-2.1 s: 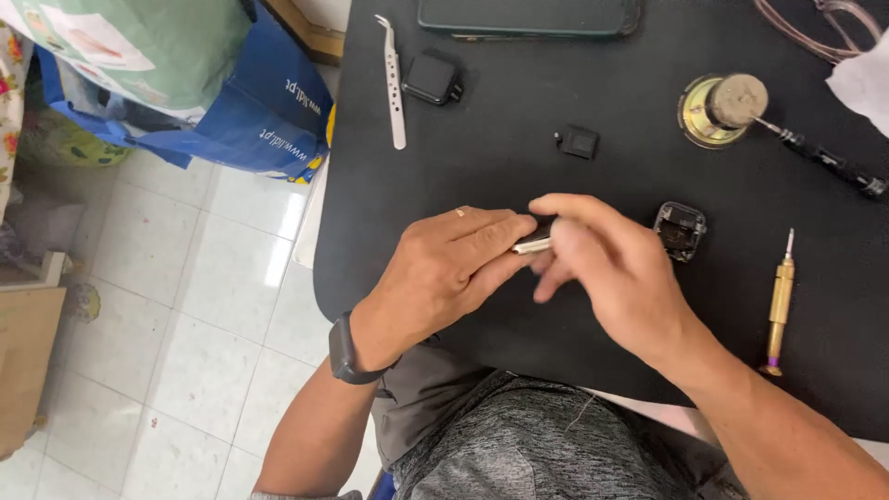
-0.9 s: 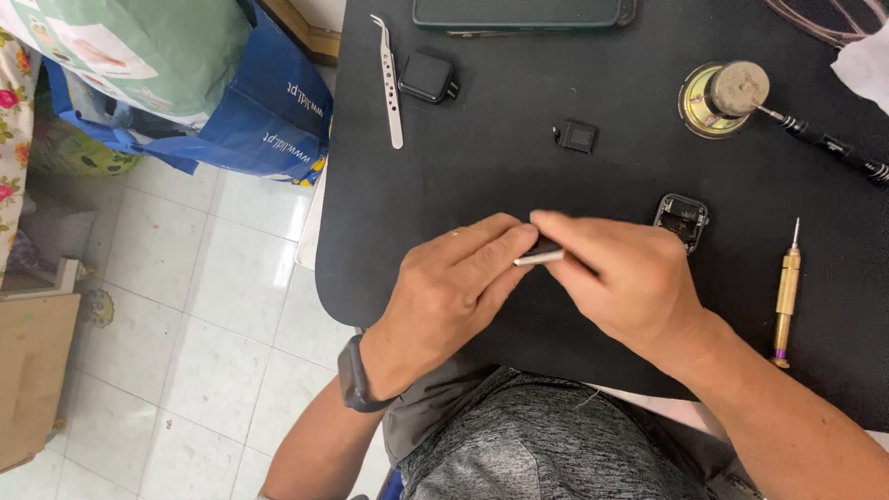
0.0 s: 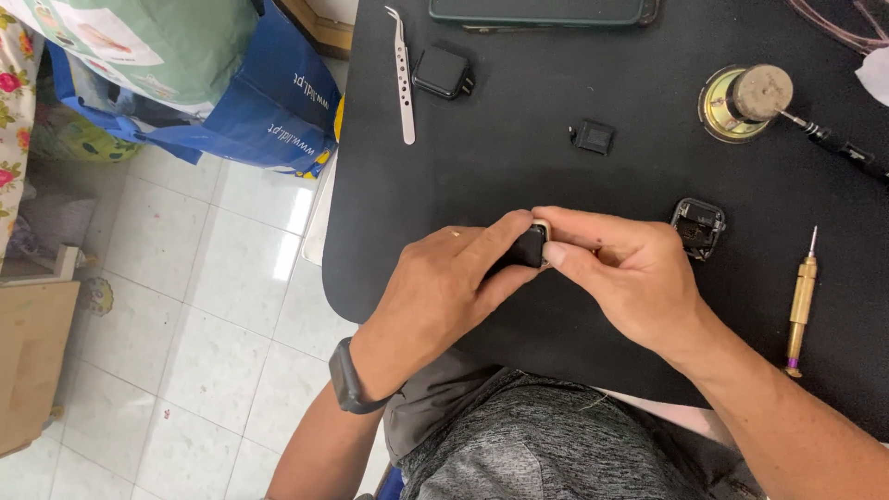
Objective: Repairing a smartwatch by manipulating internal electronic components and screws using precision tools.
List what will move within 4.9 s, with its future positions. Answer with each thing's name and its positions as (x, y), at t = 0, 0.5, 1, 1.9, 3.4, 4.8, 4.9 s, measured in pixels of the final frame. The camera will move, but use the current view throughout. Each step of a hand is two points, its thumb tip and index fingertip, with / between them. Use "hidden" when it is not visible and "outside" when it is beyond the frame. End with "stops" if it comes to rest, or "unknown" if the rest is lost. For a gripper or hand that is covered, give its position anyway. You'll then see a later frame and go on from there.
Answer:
gold-edged smartwatch body with black screen: (528, 243) (534, 246) (527, 246) (543, 245) (556, 234) (532, 259) (534, 261)
left hand: (532, 268)/(525, 217) (544, 269)/(535, 224) (525, 263)/(524, 245) (525, 244)/(525, 219) (543, 257)/(538, 209) (539, 265)/(546, 228) (541, 267)/(549, 232)
right hand: (549, 252)/(542, 211) (545, 258)/(543, 214) (538, 267)/(534, 218) (546, 255)/(530, 259) (560, 252)/(532, 228) (541, 289)/(518, 261) (534, 289)/(517, 258)

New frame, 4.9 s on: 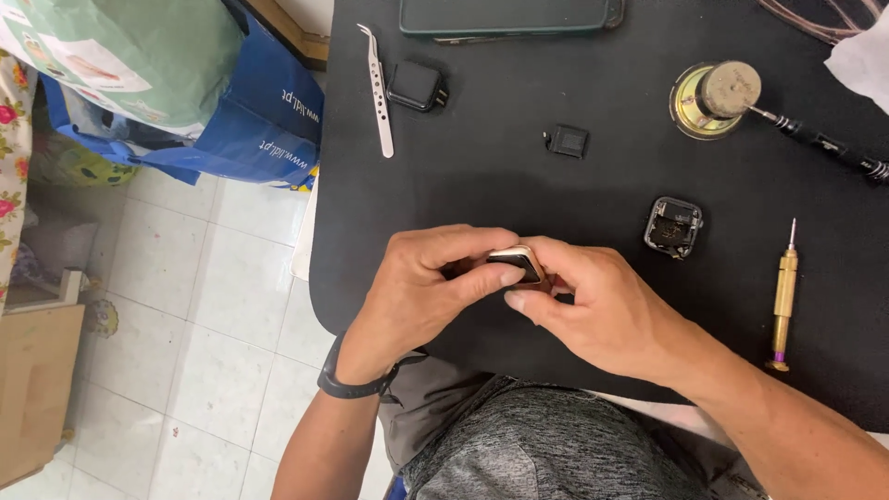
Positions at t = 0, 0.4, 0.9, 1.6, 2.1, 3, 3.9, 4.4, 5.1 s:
gold-edged smartwatch body with black screen: (515, 267) (517, 262) (518, 267) (525, 265) (520, 250) (537, 81) stops
open gray smartwatch casing with exposed electronics: (672, 226) (672, 226) (672, 226) (672, 226) (672, 226) (672, 226) (667, 245) stops
gold precision screwdriver: (785, 296) (785, 296) (785, 296) (785, 296) (785, 296) (785, 296) (782, 276) (807, 262) (774, 252)
left hand: (517, 274)/(522, 239) (524, 276)/(525, 243) (525, 279)/(533, 246) (532, 275)/(529, 270) (533, 256)/(527, 263) (715, 283)/(649, 189) (634, 260)/(673, 214) (636, 256)/(684, 213) (638, 257)/(684, 212)
right hand: (515, 295)/(498, 264) (524, 280)/(508, 286) (528, 296)/(523, 312) (526, 302)/(550, 324) (505, 283)/(533, 313) (825, 240)/(817, 228) (802, 341)/(778, 324) (767, 216)/(796, 204) (749, 227)/(765, 242)

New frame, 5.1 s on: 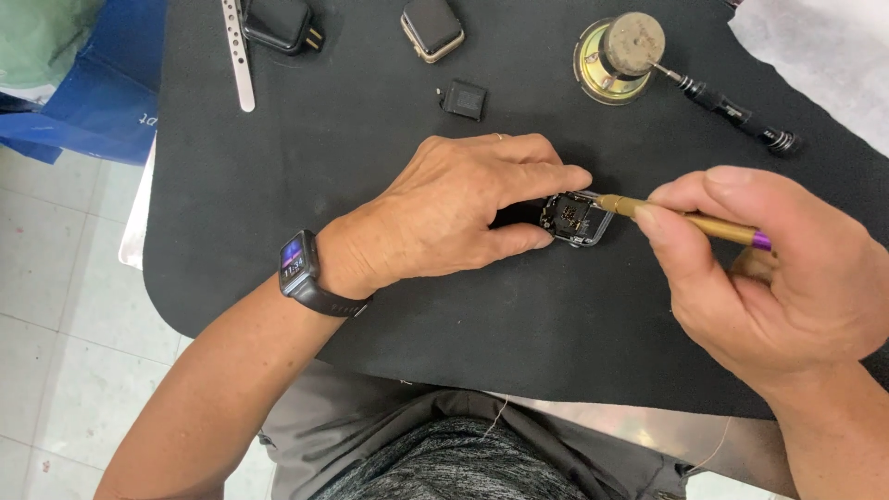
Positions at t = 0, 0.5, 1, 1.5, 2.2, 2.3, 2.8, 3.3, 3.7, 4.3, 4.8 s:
gold precision screwdriver: (681, 219) (669, 214) (664, 211) (662, 212) hidden hidden hidden hidden (583, 122) (594, 118) hidden
left hand: (542, 234)/(589, 180) (545, 235)/(587, 179) (545, 233)/(587, 177) (546, 234)/(586, 180) (551, 231)/(558, 194) (548, 234)/(566, 188) (545, 235)/(555, 194) (550, 232)/(524, 203) (550, 231)/(547, 197) (550, 230)/(569, 179) (552, 234)/(531, 201)
right hand: (655, 194)/(672, 211) (644, 183)/(652, 203) (643, 180)/(650, 194) (639, 178)/(649, 193) (567, 127)/(547, 135) (588, 121)/(545, 131) (583, 131)/(508, 99) (558, 128)/(505, 102) (580, 115)/(535, 97) (581, 103)/(577, 93) (559, 146)/(521, 139)

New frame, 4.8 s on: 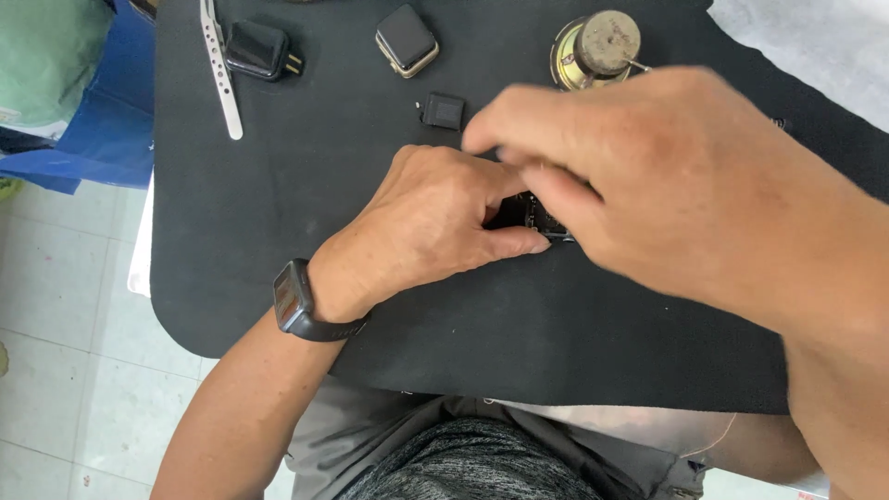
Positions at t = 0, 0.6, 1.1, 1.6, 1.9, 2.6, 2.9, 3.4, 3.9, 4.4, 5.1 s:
gold precision screwdriver: hidden hidden (561, 130) (567, 142) (565, 140) (560, 135) (561, 134) (568, 134) (563, 150) (565, 130) (559, 146)
left hand: (539, 243)/(516, 211) (537, 239)/(522, 213) (532, 241)/(547, 196) (531, 239)/(555, 191) (526, 239)/(518, 201) (534, 240)/(520, 207) (532, 241)/(513, 209) (533, 241)/(507, 208) (534, 243)/(556, 186) (529, 241)/(539, 176) (534, 242)/(532, 204)
right hand: (530, 161)/(491, 157) (536, 144)/(504, 140) (529, 127)/(534, 99) (561, 134)/(521, 113) (570, 172)/(495, 172) (536, 135)/(522, 107) (533, 136)/(528, 104) (537, 123)/(541, 109) (560, 148)/(488, 125) (557, 119)/(528, 96) (541, 164)/(502, 117)

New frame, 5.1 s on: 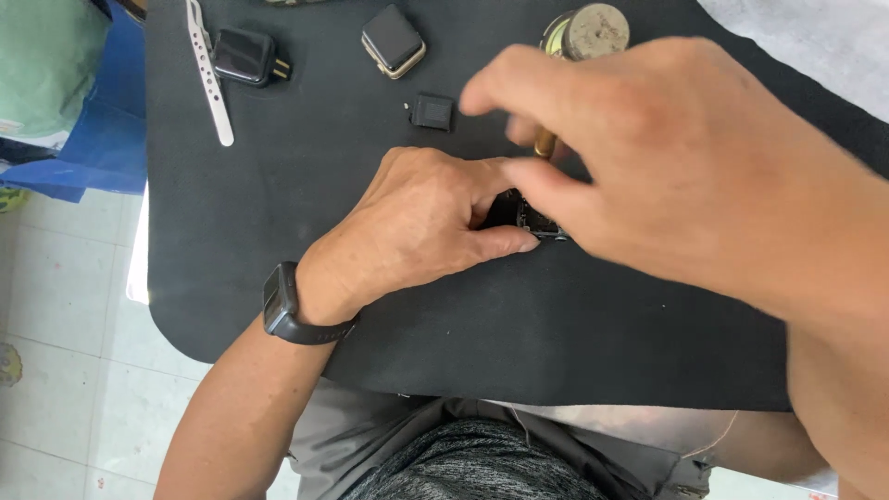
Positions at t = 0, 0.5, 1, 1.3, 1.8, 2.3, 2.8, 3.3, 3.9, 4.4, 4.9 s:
open gray smartwatch casing with exposed electronics: (547, 212) (546, 216) (545, 253) (549, 258) (582, 262) (583, 253) stops
gold precision screwdriver: (545, 142) (584, 194) (624, 246) (622, 260) (679, 255) (697, 247) (700, 230) (685, 227) (680, 226) stops
left hand: (526, 239)/(523, 201) (520, 240)/(528, 204) (500, 258)/(563, 223) (510, 278)/(549, 190) (544, 316)/(532, 207) (607, 278)/(548, 219) (600, 277)/(550, 225) (607, 279)/(549, 227) (602, 278)/(552, 227) stops
right hand: (527, 161)/(485, 114) (553, 157)/(529, 164) (585, 233)/(585, 211) (580, 237)/(587, 228) (619, 231)/(643, 209) (638, 212)/(659, 194) (657, 183)/(661, 176) (632, 185)/(654, 170) (629, 183)/(647, 169) stops

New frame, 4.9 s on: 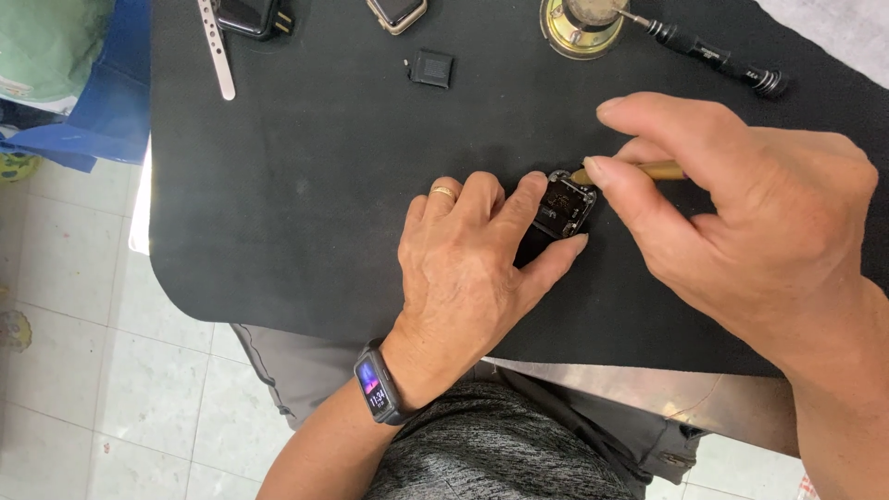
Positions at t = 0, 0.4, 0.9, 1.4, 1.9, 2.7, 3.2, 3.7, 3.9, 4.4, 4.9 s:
gold precision screwdriver: (654, 171) (637, 142) (614, 120) (609, 137) (605, 141) (600, 147) (605, 146) (614, 142) (607, 136) (610, 139) (610, 151)
left hand: (580, 235)/(535, 179) (576, 235)/(532, 179) (576, 232)/(534, 178) (575, 231)/(532, 178) (574, 231)/(532, 178) (575, 231)/(531, 179) (574, 232)/(531, 178) (576, 231)/(531, 178) (575, 228)/(531, 178) (575, 231)/(532, 177) (548, 355)/(546, 328)
right hand: (611, 138)/(621, 113) (562, 114)/(609, 120) (612, 114)/(544, 65) (572, 119)/(551, 82) (575, 136)/(524, 101) (570, 129)/(539, 98) (594, 135)/(543, 98) (605, 128)/(556, 91) (576, 155)/(547, 65) (597, 133)/(546, 82) (617, 159)/(555, 91)

